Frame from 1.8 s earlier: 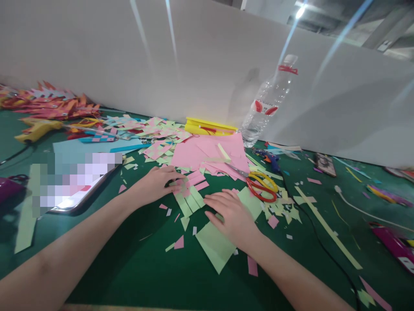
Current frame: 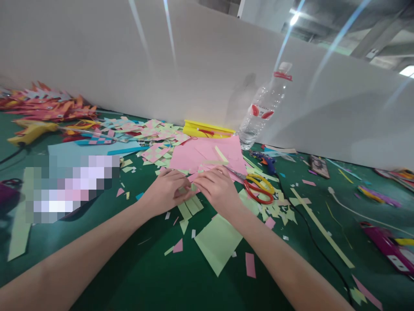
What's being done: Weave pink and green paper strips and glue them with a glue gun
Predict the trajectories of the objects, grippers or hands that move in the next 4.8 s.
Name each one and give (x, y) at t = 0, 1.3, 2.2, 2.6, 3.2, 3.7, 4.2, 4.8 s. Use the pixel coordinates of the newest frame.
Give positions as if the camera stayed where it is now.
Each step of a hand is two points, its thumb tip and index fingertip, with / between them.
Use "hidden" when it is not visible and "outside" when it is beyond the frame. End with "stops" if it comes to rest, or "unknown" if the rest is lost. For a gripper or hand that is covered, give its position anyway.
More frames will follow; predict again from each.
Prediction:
blue glue gun: (267, 160) hidden (216, 176) stops
left hand: (195, 191)/(188, 192) (186, 178)/(183, 182) (182, 174)/(180, 178) stops

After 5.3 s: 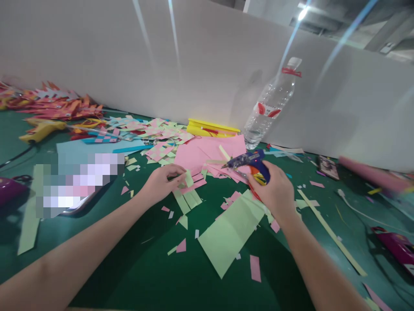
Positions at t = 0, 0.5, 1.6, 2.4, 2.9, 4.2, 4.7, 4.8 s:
blue glue gun: (250, 161) (284, 155) (272, 161) stops
left hand: (189, 175)/(186, 180) (190, 178)/(190, 185) (194, 199)/(192, 175) stops
right hand: (249, 174)/(262, 161) (279, 160)/(292, 160) (238, 179)/(238, 182) (201, 224)/(201, 214) (197, 230)/(196, 215) (195, 231)/(194, 212) (196, 227)/(197, 210) (197, 226)/(198, 209)

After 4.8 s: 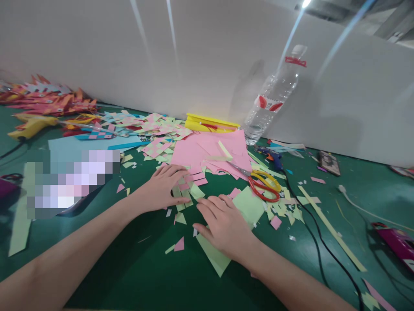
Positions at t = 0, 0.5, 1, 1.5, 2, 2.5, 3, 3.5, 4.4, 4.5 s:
scissors with red and yellow handles: (255, 181) (255, 181) (255, 181) (255, 181) (255, 181) (255, 181) (255, 181) (254, 179) (243, 179) (236, 183)
right hand: (195, 224)/(196, 207) (198, 220)/(197, 207) (198, 218)/(195, 204) (198, 217)/(196, 205) (197, 220)/(193, 206) (197, 220)/(192, 205) (216, 198)/(212, 191) (265, 183)/(265, 175) (251, 186)/(248, 171) (243, 190)/(239, 175)

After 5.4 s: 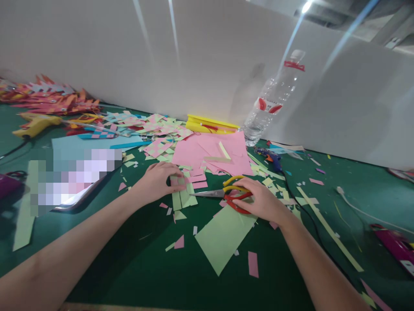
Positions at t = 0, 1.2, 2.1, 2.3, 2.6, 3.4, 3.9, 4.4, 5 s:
scissors with red and yellow handles: (227, 194) (228, 195) (225, 192) (226, 194) (227, 196) (224, 190) (227, 197) (231, 197) (247, 175)
left hand: (186, 187)/(183, 178) (190, 197)/(184, 177) (189, 196)/(185, 177) (189, 196)/(186, 177) (188, 194)/(186, 178) (186, 188)/(185, 179) (187, 188)/(186, 179) (187, 188)/(186, 178) (189, 185)/(187, 173)
right hand: (234, 200)/(231, 186) (235, 203)/(231, 190) (232, 199)/(229, 187) (233, 201)/(230, 188) (235, 203)/(230, 190) (230, 197)/(229, 184) (235, 203)/(231, 191) (240, 203)/(235, 189) (250, 180)/(255, 174)

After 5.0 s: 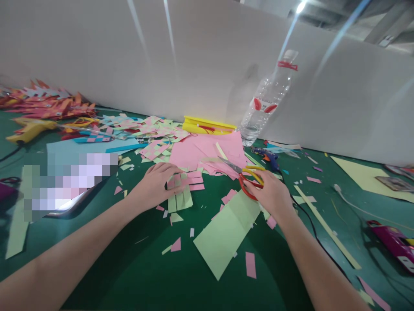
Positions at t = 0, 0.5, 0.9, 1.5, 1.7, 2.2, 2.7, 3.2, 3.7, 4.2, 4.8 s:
scissors with red and yellow handles: (244, 175) (246, 177) (244, 173) (226, 196) (226, 198) (237, 184) (239, 183) stops
woven pink and green paper strips: (182, 188) (183, 189) (183, 190) (184, 191) (184, 191) (184, 193) stops
left hand: (185, 187)/(183, 175) (191, 199)/(188, 175) (191, 206)/(189, 177) (190, 209)/(191, 177) (190, 210)/(191, 178) (187, 211)/(193, 181) (189, 209)/(198, 183) (189, 193)/(189, 190) (189, 194)/(191, 194) (194, 190)/(189, 191) (190, 184)/(194, 174)
right hand: (247, 180)/(252, 174) (247, 181)/(254, 180) (246, 180)/(252, 175) (232, 203)/(229, 190) (234, 204)/(231, 191) (242, 192)/(240, 179) (242, 188)/(247, 179) (208, 215)/(205, 202) (203, 220)/(199, 200) (200, 224)/(196, 198) (231, 187)/(228, 171)

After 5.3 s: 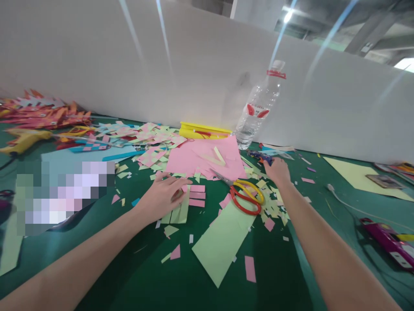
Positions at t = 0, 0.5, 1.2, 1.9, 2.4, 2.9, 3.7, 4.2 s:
blue glue gun: (265, 159) (266, 157) (225, 174) (216, 180) (215, 179) (216, 180) (221, 176) (255, 161)
left hand: (186, 191)/(191, 185) (179, 182)/(187, 184) (178, 183)/(181, 183) (179, 183)/(181, 182) (180, 184)/(181, 183) (180, 183)/(180, 183) (179, 184)/(181, 182) (176, 175)/(180, 174)
right hand: (265, 161)/(272, 159) (270, 160)/(273, 162) (229, 186)/(237, 172) (225, 191)/(226, 178) (227, 191)/(225, 178) (227, 190)/(226, 178) (228, 190)/(233, 173) (252, 174)/(265, 163)

